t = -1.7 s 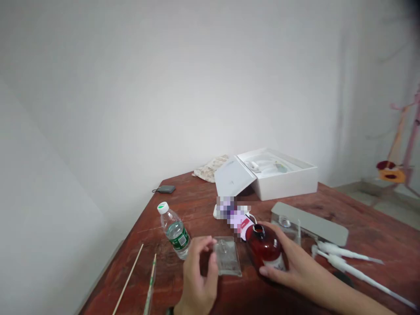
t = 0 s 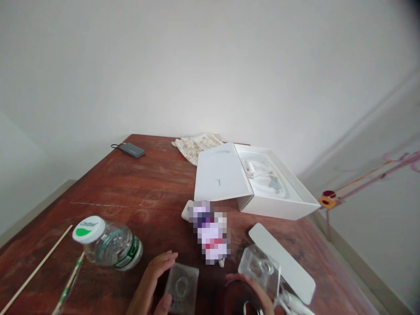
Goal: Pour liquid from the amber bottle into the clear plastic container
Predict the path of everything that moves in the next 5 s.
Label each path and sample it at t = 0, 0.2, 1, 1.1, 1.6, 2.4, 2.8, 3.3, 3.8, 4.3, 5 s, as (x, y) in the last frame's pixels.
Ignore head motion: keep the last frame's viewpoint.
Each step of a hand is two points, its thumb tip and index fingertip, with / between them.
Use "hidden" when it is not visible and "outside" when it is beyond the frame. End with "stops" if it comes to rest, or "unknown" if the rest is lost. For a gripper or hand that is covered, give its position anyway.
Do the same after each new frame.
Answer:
clear square container: (182, 292) (182, 292) (184, 277) (185, 278) (185, 281) (188, 286) (189, 286) stops

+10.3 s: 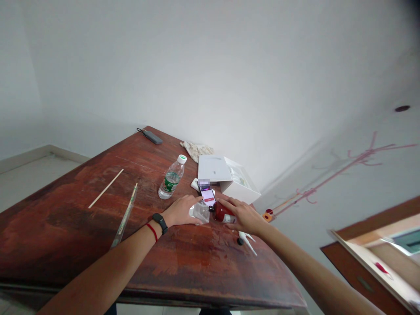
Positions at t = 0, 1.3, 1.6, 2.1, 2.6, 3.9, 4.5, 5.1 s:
amber bottle with white label: (223, 214) (221, 213) (220, 213) (224, 210) (228, 210) (222, 223) (221, 216) (222, 214)
clear square container: (199, 213) (199, 212) (198, 211) (195, 211) (191, 209) (196, 210) stops
left hand: (200, 226)/(204, 199) (200, 224)/(202, 198) (200, 223)/(201, 199) (195, 223)/(195, 203) (191, 220)/(192, 202) (198, 214)/(196, 195) (195, 201)/(192, 193) (197, 202)/(196, 196)
right hand: (229, 225)/(215, 201) (224, 225)/(215, 200) (219, 226)/(216, 199) (218, 212)/(231, 197) (220, 213)/(231, 199) (212, 229)/(226, 212) (212, 222)/(223, 205) (216, 217)/(225, 202)

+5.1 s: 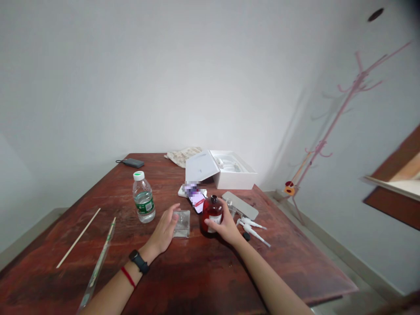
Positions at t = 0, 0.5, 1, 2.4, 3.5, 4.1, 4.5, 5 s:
left hand: (176, 214)/(180, 207) (177, 214)/(181, 209) (178, 215)/(181, 209) (171, 212)/(181, 209) (168, 210)/(172, 201) (165, 208)/(174, 207) (160, 205)/(172, 202) (179, 216)/(181, 203)
right hand: (205, 221)/(213, 200) (206, 220)/(213, 198) (206, 219)/(213, 199) (206, 221)/(211, 202) (199, 220)/(206, 199) (196, 220)/(203, 199) (199, 222)/(207, 200) (202, 222)/(211, 201)

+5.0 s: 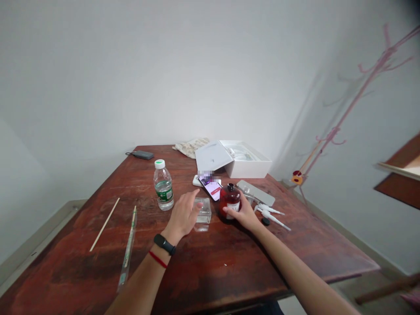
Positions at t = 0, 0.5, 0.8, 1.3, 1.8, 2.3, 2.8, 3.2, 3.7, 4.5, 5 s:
left hand: (201, 202)/(200, 191) (212, 221)/(201, 191) (211, 220)/(203, 194) (209, 219)/(204, 196) stops

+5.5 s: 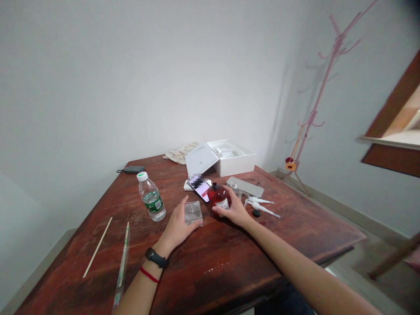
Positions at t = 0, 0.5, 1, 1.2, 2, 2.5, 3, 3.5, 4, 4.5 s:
left hand: (199, 221)/(189, 197) (197, 222)/(187, 197) (196, 223)/(186, 198) (197, 223)/(186, 197) (197, 222)/(188, 197) (178, 204)/(184, 192) (184, 200)/(192, 197) (174, 201)/(184, 194) (181, 205)/(186, 196) (201, 226)/(188, 197)

